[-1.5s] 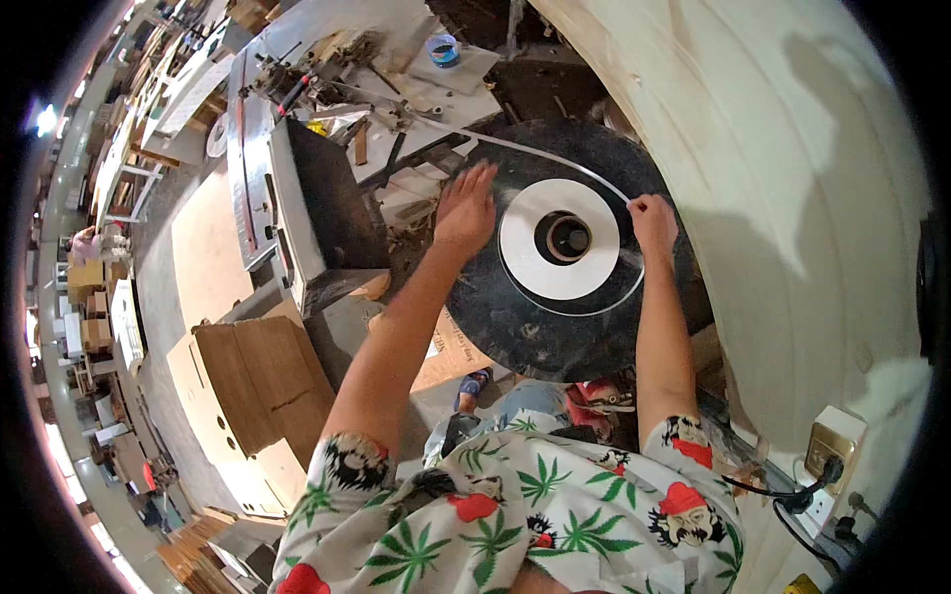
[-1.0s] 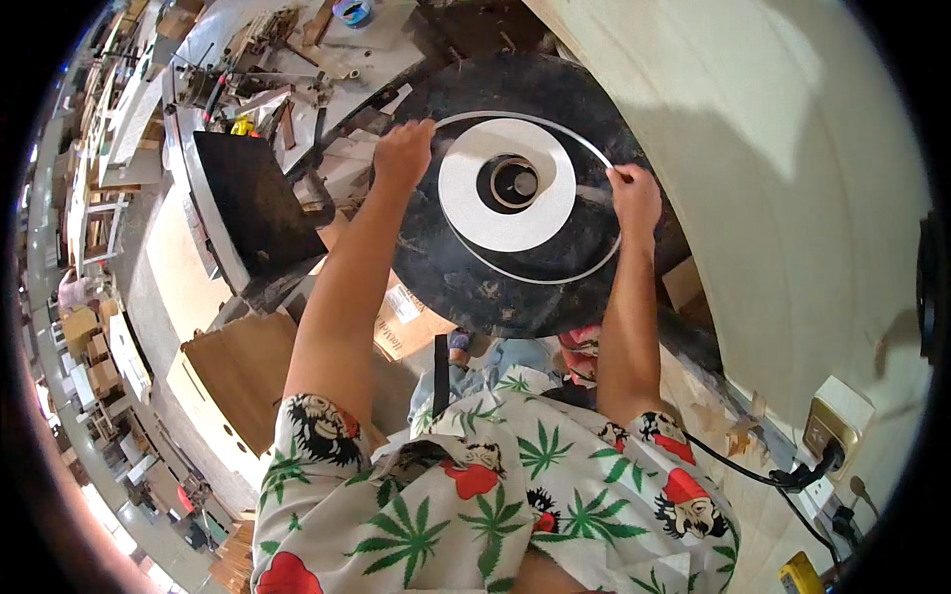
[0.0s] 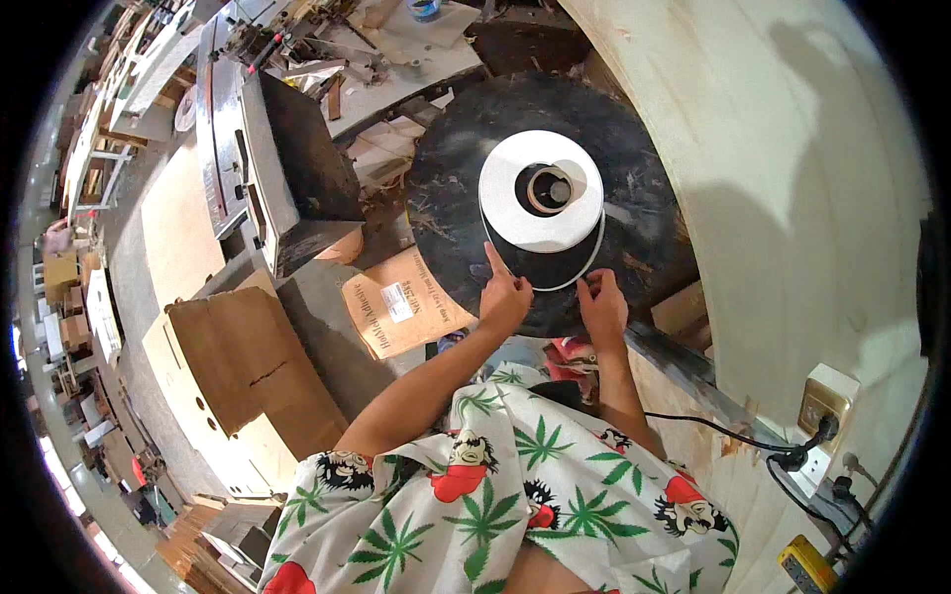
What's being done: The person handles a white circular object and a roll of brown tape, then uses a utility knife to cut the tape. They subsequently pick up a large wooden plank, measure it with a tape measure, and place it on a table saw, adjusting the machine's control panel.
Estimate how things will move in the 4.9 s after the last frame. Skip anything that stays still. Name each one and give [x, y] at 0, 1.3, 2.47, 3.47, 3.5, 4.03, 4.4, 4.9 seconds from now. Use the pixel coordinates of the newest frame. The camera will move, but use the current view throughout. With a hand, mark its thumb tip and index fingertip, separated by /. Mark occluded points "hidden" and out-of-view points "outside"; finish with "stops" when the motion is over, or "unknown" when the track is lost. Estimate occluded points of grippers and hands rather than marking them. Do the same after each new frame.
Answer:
white edge banding roll: [541, 190] [556, 187] [413, 578] outside outside [384, 593] outside outside
left hand: [525, 281]/[481, 249] [544, 166]/[534, 123] [393, 507]/[423, 486] [394, 561]/[415, 554] [395, 562]/[415, 555] [417, 572]/[403, 559] [421, 581]/[399, 569] outside/[429, 588]
right hand: [582, 282]/[591, 280] [583, 164]/[609, 153] [448, 546]/[471, 580] [413, 574]/[428, 593] [413, 573]/[429, 592] [389, 564]/[404, 582] [386, 569]/[398, 588] [412, 588]/outside

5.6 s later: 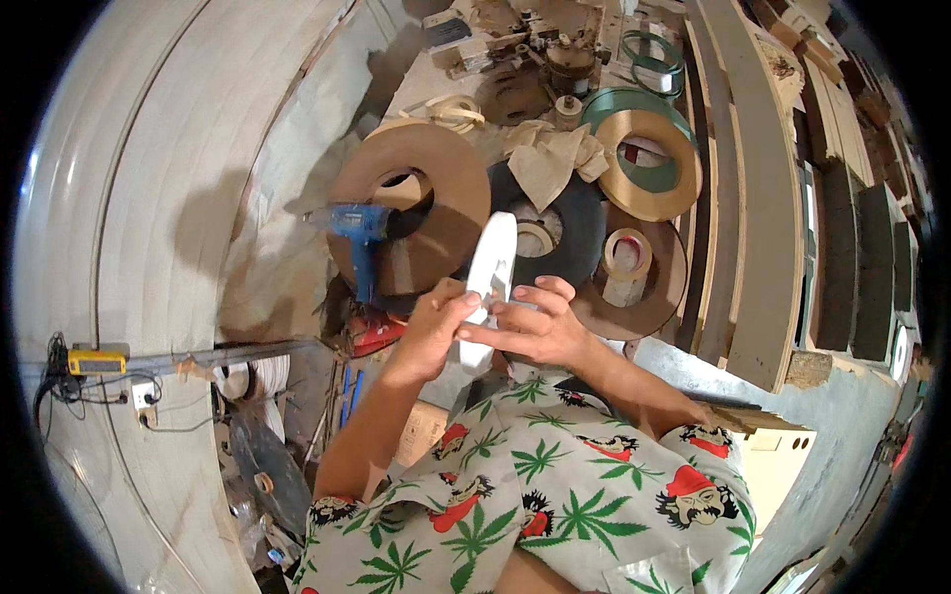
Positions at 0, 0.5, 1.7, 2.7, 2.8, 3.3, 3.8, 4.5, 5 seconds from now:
white edge banding roll: [487, 290] [378, 86] [424, 90] stops
roll of tan packing tape: [627, 254] [627, 254] [627, 254] [627, 254] [635, 266] [642, 283] [636, 272] [578, 328] [602, 251]
left hand: [473, 298]/[481, 300] [391, 99]/[387, 89] [462, 91]/[446, 92] [597, 327]/[604, 301] [611, 318]/[616, 293] [622, 298]/[621, 285] [602, 319]/[585, 304] [554, 314]/[554, 306] [569, 256]/[572, 247]
right hand: [502, 326]/[468, 335] [524, 269]/[536, 251] [526, 280]/[540, 261] [627, 288]/[632, 270] [635, 291]/[638, 275] [640, 317]/[638, 289] [636, 303]/[637, 279] [582, 339]/[600, 295] [583, 266]/[586, 253]

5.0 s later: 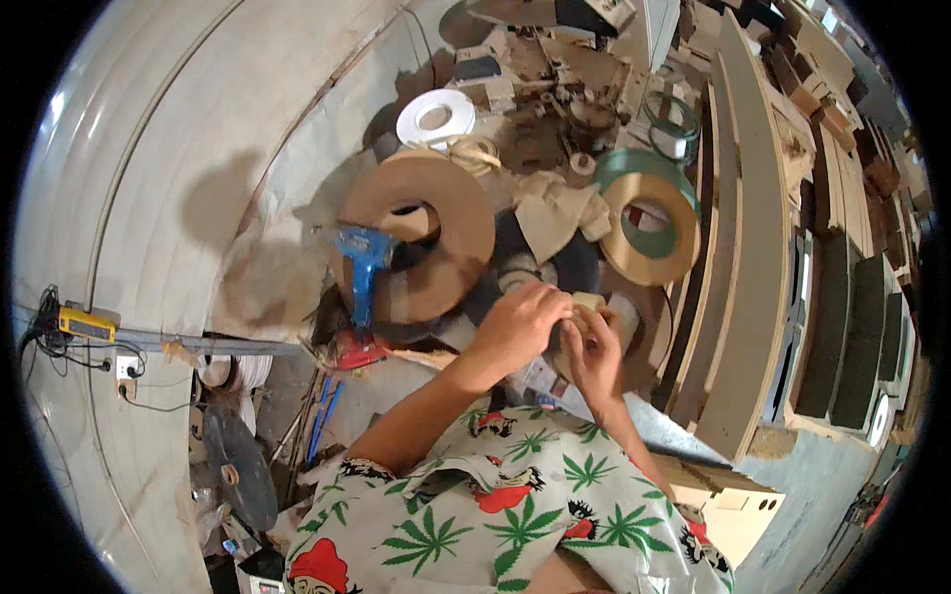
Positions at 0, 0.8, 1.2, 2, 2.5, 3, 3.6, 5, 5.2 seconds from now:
white edge banding roll: [435, 119] [436, 123] [434, 123] [436, 87] [569, 301] [588, 313] [581, 322] [583, 307] [596, 310]
roll of tan packing tape: [588, 316] [571, 259] [567, 239] [642, 313] [618, 343] [595, 356] [571, 347] [575, 341] [575, 350]
left hand: [557, 315]/[561, 307] [481, 131]/[451, 126] [461, 148]/[445, 135] [398, 66]/[413, 73] [561, 283]/[563, 297] [583, 314]/[580, 320] [582, 329]/[589, 327] [581, 299]/[575, 291] [584, 309]/[576, 299]
right hand: [569, 325]/[574, 313] [592, 267]/[597, 266] [584, 253]/[589, 250] [637, 327]/[645, 318] [616, 355]/[623, 347] [598, 355]/[601, 342] [580, 353]/[583, 338] [574, 351]/[575, 334] [585, 334]/[586, 318]

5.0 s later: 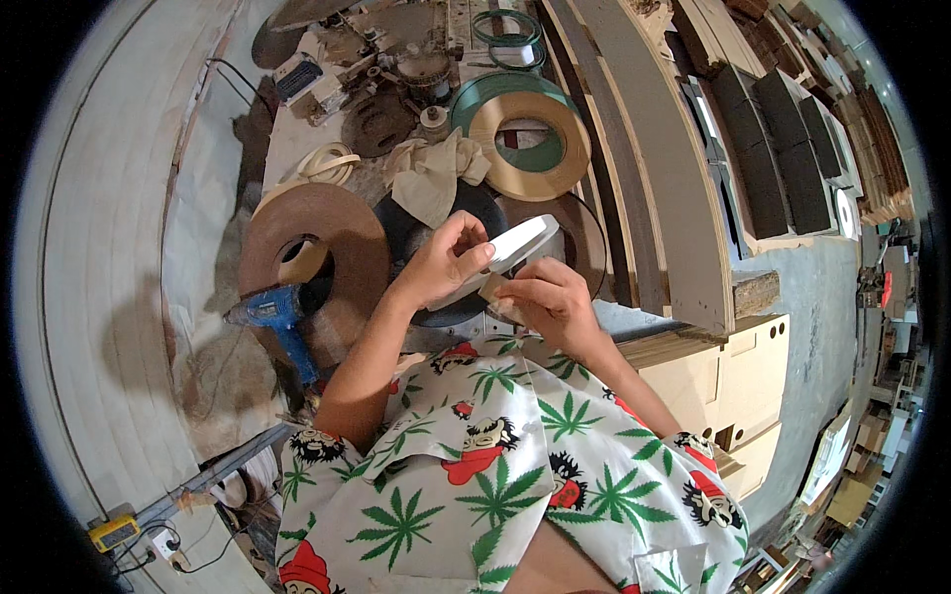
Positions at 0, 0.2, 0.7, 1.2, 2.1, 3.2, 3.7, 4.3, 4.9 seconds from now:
white edge banding roll: [498, 257] [511, 254] [501, 251] [501, 284] [485, 247] [485, 253] [486, 254] [508, 313] [496, 332]
roll of tan packing tape: [504, 298] [509, 306] [511, 313] [513, 323] [492, 280] [491, 278] [484, 273] [488, 284] [491, 295]
left hand: [492, 250]/[483, 243] [500, 258]/[488, 251] [496, 268]/[487, 253] [485, 288]/[481, 241] [448, 236]/[460, 224] [464, 237]/[461, 235] [465, 248]/[458, 242] [494, 353]/[492, 326] [501, 358]/[499, 332]
right hand: [511, 302]/[502, 288] [513, 281]/[505, 267] [506, 253]/[507, 240] [491, 270]/[508, 269] [496, 283]/[492, 275] [503, 293]/[488, 289] [497, 281]/[490, 275] [573, 293]/[569, 288] [467, 275]/[465, 263]

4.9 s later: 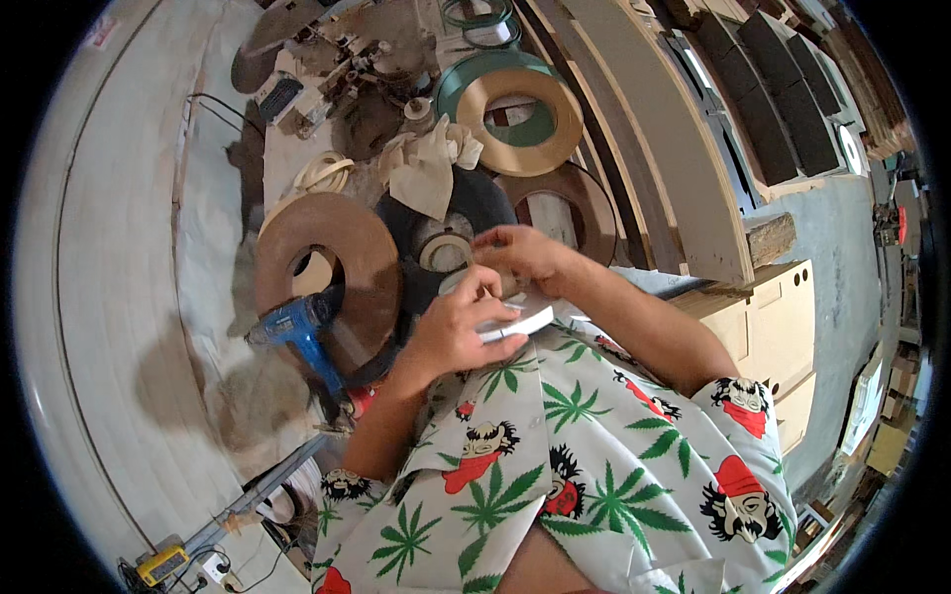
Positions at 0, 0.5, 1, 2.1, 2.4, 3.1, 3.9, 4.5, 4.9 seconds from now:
white edge banding roll: [508, 315] [495, 296] [494, 294] [476, 253] stops
roll of tan packing tape: [502, 278] [481, 230] [491, 234] [519, 347] [519, 345] [522, 340] [522, 338] [512, 348] [530, 344]
left hand: [518, 341]/[512, 314] [504, 314]/[463, 285] [513, 308]/[470, 243] [502, 317]/[517, 286] [496, 322]/[519, 299] [493, 293]/[488, 263] [482, 263]/[479, 255] [502, 336]/[493, 334] [511, 314]/[510, 317]
right hand: [474, 261]/[472, 249] [478, 217]/[479, 192] [492, 226]/[504, 204] [525, 351]/[521, 348] [524, 350]/[518, 348] [528, 341]/[523, 337] [526, 342]/[525, 337] [521, 358]/[518, 353] [532, 324]/[537, 318]

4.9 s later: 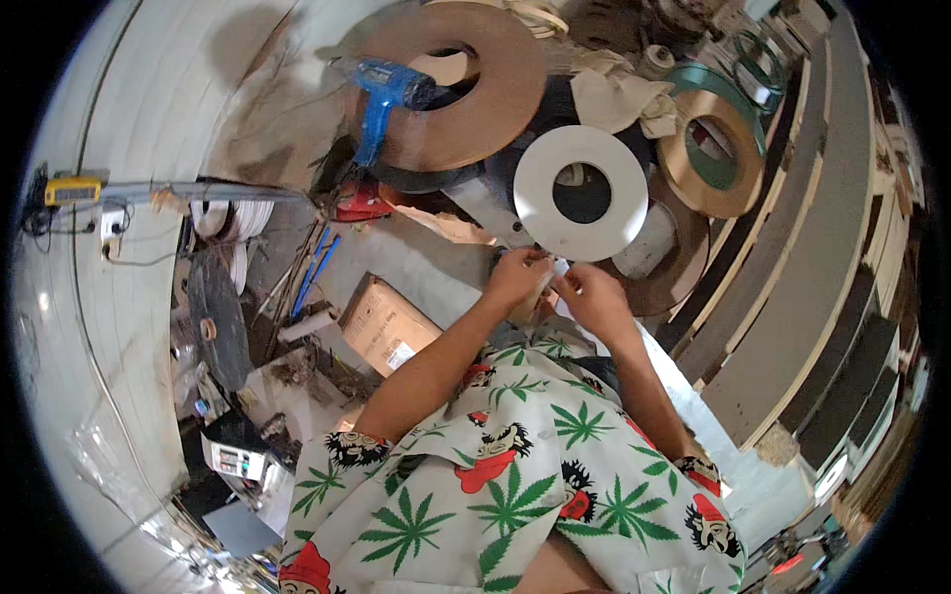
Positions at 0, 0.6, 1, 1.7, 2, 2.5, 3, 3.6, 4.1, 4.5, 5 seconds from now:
red and black utility knife: hidden hidden hidden hidden [255, 488] [255, 488] [263, 476] [271, 463] [251, 523] [353, 359] [563, 330]
left hand: [547, 261]/[541, 262] [553, 270]/[537, 255] [515, 281]/[507, 265] [345, 438]/[350, 441] [324, 495]/[331, 508] [309, 500]/[324, 514] [310, 498]/[324, 511] [312, 500]/[323, 513] [308, 497]/[322, 505] [334, 401]/[331, 399] [457, 258]/[459, 264]
right hand: [557, 286]/[564, 287] [574, 259]/[577, 252] [514, 260]/[513, 241] [360, 370]/[350, 357] [312, 389]/[306, 375] [237, 496]/[238, 492] [265, 467]/[265, 461] [263, 465]/[263, 460] [260, 512]/[240, 513] [355, 395]/[350, 369] [548, 352]/[567, 334]

